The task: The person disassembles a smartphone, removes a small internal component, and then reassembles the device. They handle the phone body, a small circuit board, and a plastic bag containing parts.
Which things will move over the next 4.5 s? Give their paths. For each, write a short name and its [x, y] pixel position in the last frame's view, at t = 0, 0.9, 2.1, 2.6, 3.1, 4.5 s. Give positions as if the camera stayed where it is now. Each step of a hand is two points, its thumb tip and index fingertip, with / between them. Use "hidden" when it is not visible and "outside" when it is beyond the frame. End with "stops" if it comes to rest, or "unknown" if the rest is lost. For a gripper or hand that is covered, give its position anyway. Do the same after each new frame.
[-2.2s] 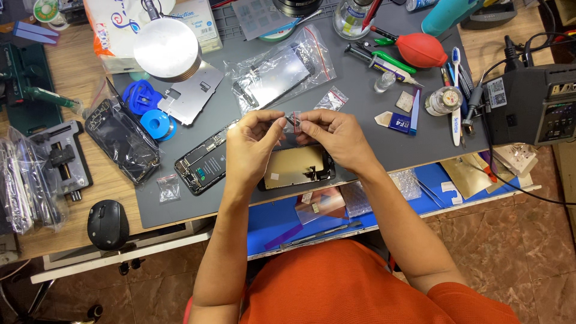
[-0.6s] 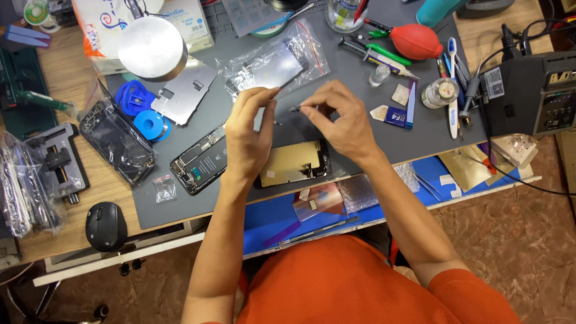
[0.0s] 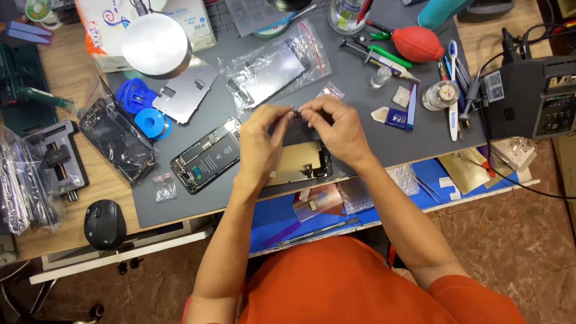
small clear zip bag: [288, 117] [290, 117] [286, 112] [280, 104] [282, 108] [294, 122]
small black flex cable component: [296, 113] [299, 114] [299, 112] [283, 104] [281, 105] [296, 116]
left hand: [292, 114]/[295, 108] [289, 110]/[292, 113] [286, 110]/[288, 110] [262, 107]/[265, 106] [263, 108]/[267, 109] [291, 111]/[289, 108]
right hand: [303, 108]/[301, 109] [306, 111]/[303, 109] [309, 107]/[307, 107] [317, 107]/[314, 105] [302, 112]/[301, 106] [303, 116]/[302, 111]

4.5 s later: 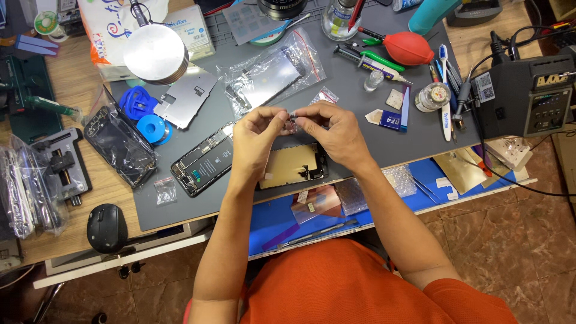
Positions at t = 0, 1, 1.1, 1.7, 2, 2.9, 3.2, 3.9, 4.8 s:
small clear zip bag: [290, 124] [288, 112] [289, 111] [288, 108] [288, 110] [284, 110] [285, 114] [284, 116] [282, 121]
small black flex cable component: [292, 118] [286, 110] [287, 109] [285, 106] [285, 110] [280, 110] [282, 113] [281, 115] [280, 119]
left hand: [286, 114]/[285, 110] [279, 116]/[274, 107] [279, 116]/[275, 110] [273, 112]/[273, 111] [276, 116]/[275, 115] [270, 119]/[270, 118] [274, 121]/[273, 121] stops
right hand: [299, 118]/[297, 113] [303, 118]/[305, 113] [305, 116]/[306, 111] [307, 112]/[309, 109] [301, 114]/[306, 111] [299, 116]/[302, 110] [299, 115]/[302, 113] [294, 118]/[292, 115] [289, 125]/[286, 121]

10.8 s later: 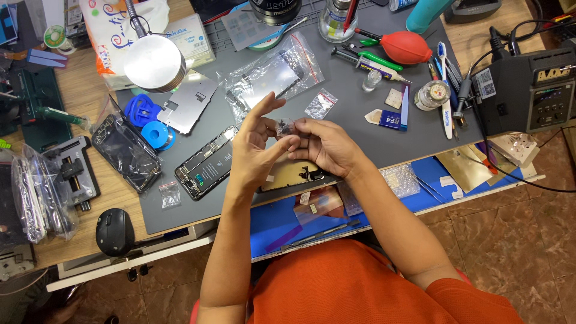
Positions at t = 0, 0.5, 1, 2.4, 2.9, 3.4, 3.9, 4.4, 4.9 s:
left hand: [296, 136]/[277, 100] [278, 120]/[272, 103] [282, 128]/[271, 99] [278, 127]/[276, 112] [273, 128]/[267, 108] [278, 125]/[280, 121] [276, 124]/[275, 117] [273, 126]/[268, 110] [269, 126]/[271, 117]
right hand: [300, 124]/[290, 128] [298, 122]/[288, 119] [288, 126]/[287, 121] [287, 127]/[288, 120] [297, 123]/[297, 121] [293, 129]/[291, 124] [299, 118]/[297, 116] [300, 120]/[294, 113] [306, 115]/[297, 114]

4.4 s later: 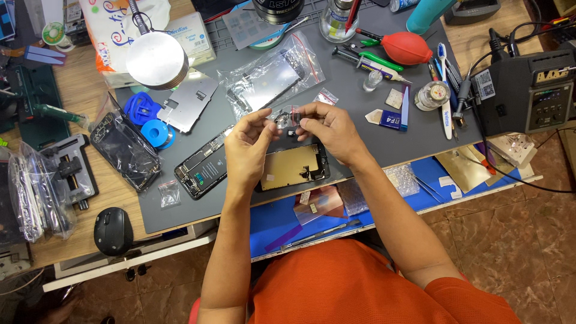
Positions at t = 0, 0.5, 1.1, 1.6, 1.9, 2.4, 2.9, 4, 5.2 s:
left hand: [274, 125]/[270, 109] [270, 125]/[273, 116] [268, 125]/[269, 116] [266, 125]/[269, 113] [271, 127]/[273, 112] [280, 127]/[276, 117] [273, 126]/[271, 116] [284, 132]/[278, 124] [275, 126]/[280, 128]
right hand: [301, 119]/[296, 113] [307, 115]/[299, 114] [300, 121]/[298, 118] [299, 123]/[298, 119] [293, 123]/[296, 118] [288, 126]/[291, 123] [297, 117]/[288, 120] [290, 128]/[291, 127] [293, 130]/[295, 131]

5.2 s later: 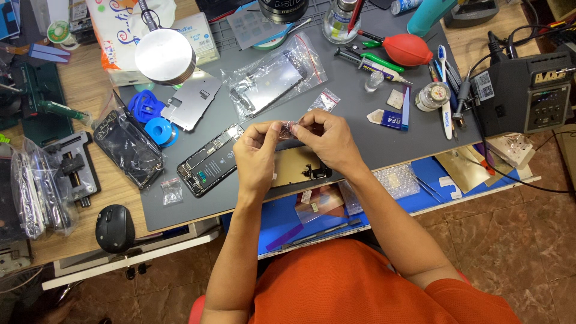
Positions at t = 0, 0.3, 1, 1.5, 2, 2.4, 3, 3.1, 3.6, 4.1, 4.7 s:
left hand: [279, 124]/[283, 126] [276, 125]/[279, 127] [280, 127]/[280, 125] [280, 127]/[280, 125] [283, 128]/[278, 125] [283, 125]/[283, 126] [283, 128]/[276, 118] [281, 128]/[274, 117] [283, 130]/[275, 115] stops
right hand: [295, 129]/[297, 129] [299, 126]/[302, 126] [301, 119]/[302, 116] [296, 129]/[302, 119] [300, 129]/[300, 124] [301, 127]/[303, 123] [295, 130]/[298, 127] [291, 133]/[294, 129] [293, 131]/[295, 127] [293, 130]/[292, 130] [298, 124]/[292, 120]

